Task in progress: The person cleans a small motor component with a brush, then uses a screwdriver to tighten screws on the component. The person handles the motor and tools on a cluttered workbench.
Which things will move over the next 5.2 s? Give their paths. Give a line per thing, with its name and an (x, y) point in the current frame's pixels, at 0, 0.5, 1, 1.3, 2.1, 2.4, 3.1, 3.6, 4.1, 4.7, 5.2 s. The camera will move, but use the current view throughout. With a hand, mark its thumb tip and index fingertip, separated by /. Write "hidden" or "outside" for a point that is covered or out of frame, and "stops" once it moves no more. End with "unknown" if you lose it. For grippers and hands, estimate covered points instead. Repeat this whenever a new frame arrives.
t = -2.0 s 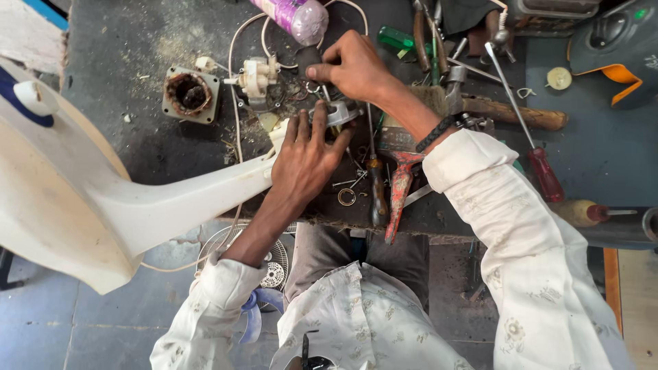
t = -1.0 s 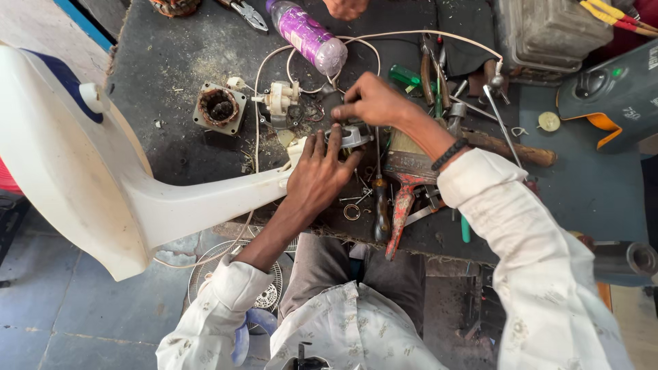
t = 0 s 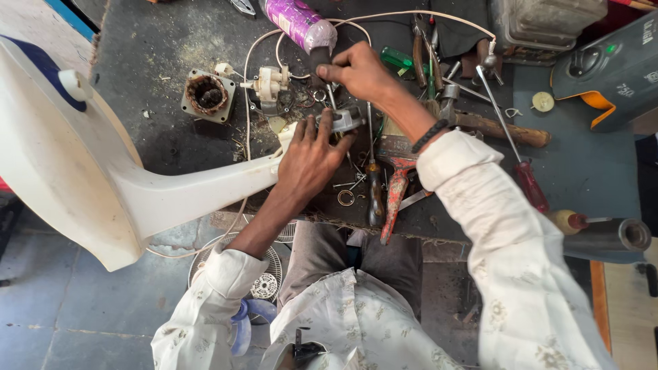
small dark sandpaper piece: (320, 62) (323, 82) (324, 90) (320, 47) (345, 45) (347, 59) (316, 77) (319, 87) (316, 80) (316, 71) (322, 86)
left hand: (335, 148)/(350, 131) (335, 148)/(350, 132) (335, 149)/(348, 133) (335, 149)/(352, 132) (335, 135)/(355, 126) stops
right hand: (321, 77)/(326, 79) (322, 91)/(334, 91) (324, 99)/(332, 97) (321, 54)/(332, 56) (342, 57)/(355, 64) (346, 72)/(356, 74) (319, 91)/(332, 88) (317, 99)/(316, 69) (317, 89)/(331, 85) (319, 87)/(328, 86) (325, 95)/(333, 91)

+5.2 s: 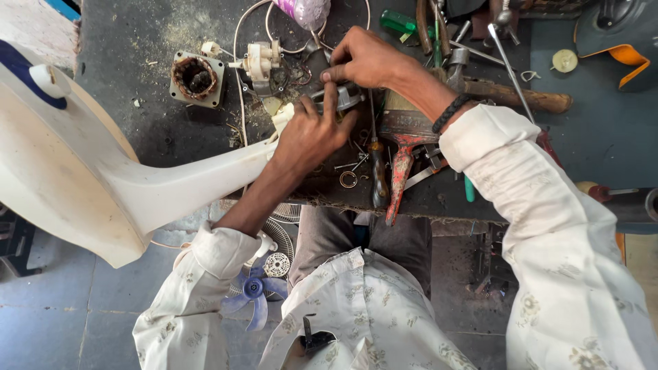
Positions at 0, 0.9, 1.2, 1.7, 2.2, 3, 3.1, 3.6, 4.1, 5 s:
small dark sandpaper piece: (319, 65) (315, 65) (311, 53) (317, 66) (333, 22) (338, 43) (338, 50) (319, 69) (321, 70) (318, 57)
left hand: (335, 117)/(350, 104) (335, 119)/(353, 102) (335, 118)/(352, 104) (335, 119)/(353, 106) (335, 127)/(351, 110) (332, 126)/(351, 110) (334, 127)/(351, 109) (337, 129)/(341, 119) (341, 131)/(344, 118) (343, 127)/(343, 119)
right hand: (323, 75)/(332, 69) (321, 73)/(328, 67) (316, 66)/(325, 61) (323, 75)/(331, 70) (332, 37)/(345, 35) (342, 54)/(348, 49) (341, 65)/(344, 58) (324, 79)/(332, 74) (327, 81)/(336, 70) (322, 72)/(335, 71)

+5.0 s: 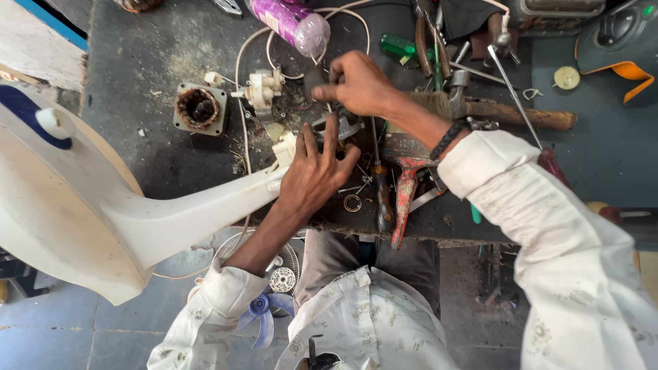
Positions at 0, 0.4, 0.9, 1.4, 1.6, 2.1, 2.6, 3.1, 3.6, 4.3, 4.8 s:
small dark sandpaper piece: (315, 82) (314, 69) (313, 73) (319, 92) (310, 60) (321, 93) (321, 89) (315, 63) (337, 34) (399, 88) (399, 88)
grey metal motor end housing: (340, 126) (341, 127) (343, 124) (342, 126) (343, 123) (344, 127) (345, 126) (344, 120) (346, 123) (339, 129) (331, 110)
left hand: (342, 153)/(342, 145) (340, 155)/(342, 145) (338, 154)/(342, 145) (340, 153)/(341, 144) (340, 155)/(342, 146) (340, 154)/(344, 144) (341, 155)/(344, 146) (342, 156)/(346, 146) (342, 156)/(348, 145) (323, 146)/(313, 111) (316, 129)/(309, 118)
right hand: (319, 97)/(332, 95) (316, 95)/(331, 93) (316, 93)/(324, 93) (319, 100)/(324, 97) (314, 82)/(324, 78) (320, 94)/(326, 95) (321, 96)/(329, 94) (319, 86)/(327, 84) (331, 48)/(346, 50) (370, 165)/(388, 141) (327, 159)/(357, 127)

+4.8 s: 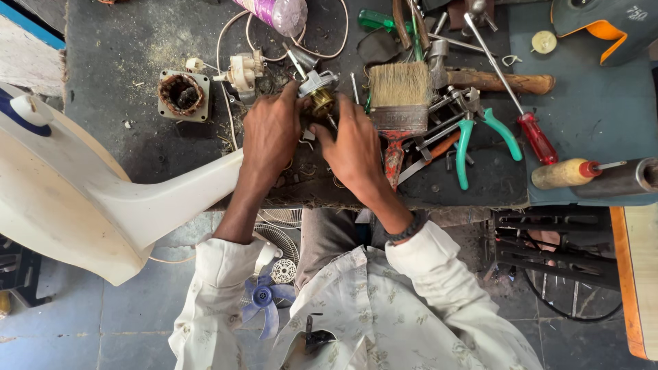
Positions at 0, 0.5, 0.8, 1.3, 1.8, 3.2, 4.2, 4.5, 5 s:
brass-coloured rotor with steel shaft: (316, 90) (316, 93) (320, 96) (323, 103) (338, 127) (453, 122) (449, 103) (437, 93) (424, 92)
dark cloth rag: hidden hidden hidden hidden hidden (460, 3) (443, 26) (444, 40) (438, 47)
left hand: (303, 100)/(296, 91) (302, 97)/(294, 84) (300, 97)/(293, 82) (301, 97)/(293, 86) (299, 93)/(291, 87) (436, 25)/(426, 19) (422, 56)/(412, 48) (417, 83)/(416, 82) (415, 71)/(397, 51)
right hand: (316, 128)/(341, 94) (308, 112)/(330, 98) (310, 113)/(333, 106) (318, 126)/(341, 119) (334, 150)/(360, 138) (440, 151)/(457, 136) (440, 128)/(449, 116) (429, 116)/(441, 104) (413, 117)/(437, 102)

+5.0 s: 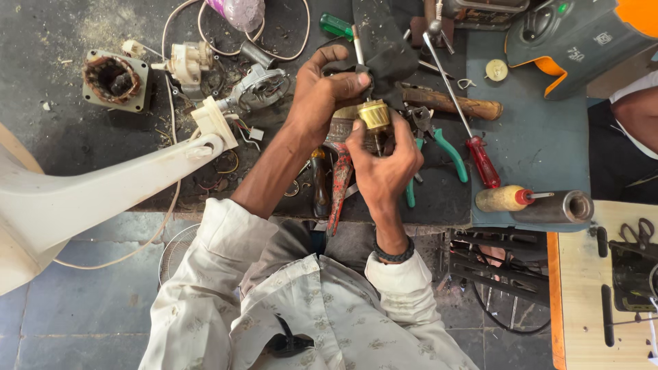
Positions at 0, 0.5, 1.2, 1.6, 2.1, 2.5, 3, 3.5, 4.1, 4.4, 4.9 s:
brass-coloured rotor with steel shaft: (371, 100) (379, 108) (379, 103) (380, 108) (384, 113) (389, 120) (430, 127) (384, 133) (357, 139) (353, 141) (344, 143)
dark cloth rag: (385, 53) (390, 63) (396, 67) (399, 75) (400, 81) (404, 71) (410, 20) (380, 27) stops
left hand: (363, 76)/(347, 53) (375, 89)/(365, 68) (379, 85)/(365, 55) (377, 92)/(374, 65) (380, 86)/(366, 51) (387, 59)/(369, 27) outside/(415, 7) (366, 124)/(377, 116) (347, 142)/(357, 132) (341, 134)/(349, 128) (331, 148)/(350, 137)
right hand: (358, 125)/(382, 111) (361, 133)/(394, 115) (362, 126)/(399, 114) (410, 121)/(367, 133) (367, 140)/(399, 135) (411, 144)/(383, 139) (440, 151)/(416, 139) (387, 165)/(382, 148) (359, 175)/(371, 149) (351, 176)/(365, 152) (338, 180)/(360, 150)

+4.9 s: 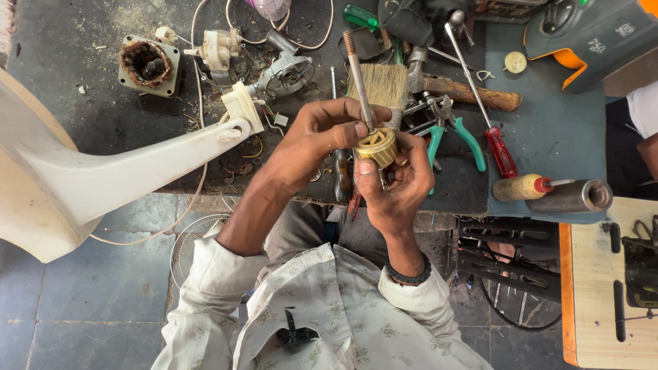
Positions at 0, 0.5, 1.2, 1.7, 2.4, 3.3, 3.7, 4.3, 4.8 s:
brass-coloured rotor with steel shaft: (371, 127) (363, 130) (360, 133) (349, 130) (307, 100) (330, 130) (329, 132) (332, 134) (317, 116)
left hand: (360, 130)/(377, 122) (349, 133)/(368, 124) (347, 136)/(365, 127) (340, 125)/(359, 119) (325, 121)/(305, 87) (330, 147)/(306, 116) (323, 142)/(310, 117) (325, 144)/(311, 119) (324, 132)/(290, 105)
right hand: (364, 163)/(384, 136) (355, 169)/(380, 139) (351, 173)/(377, 142) (340, 167)/(366, 141) (376, 149)/(386, 137) (331, 135)/(332, 125) (333, 138)/(334, 130) (336, 139)/(337, 131) (359, 32)/(364, 20)

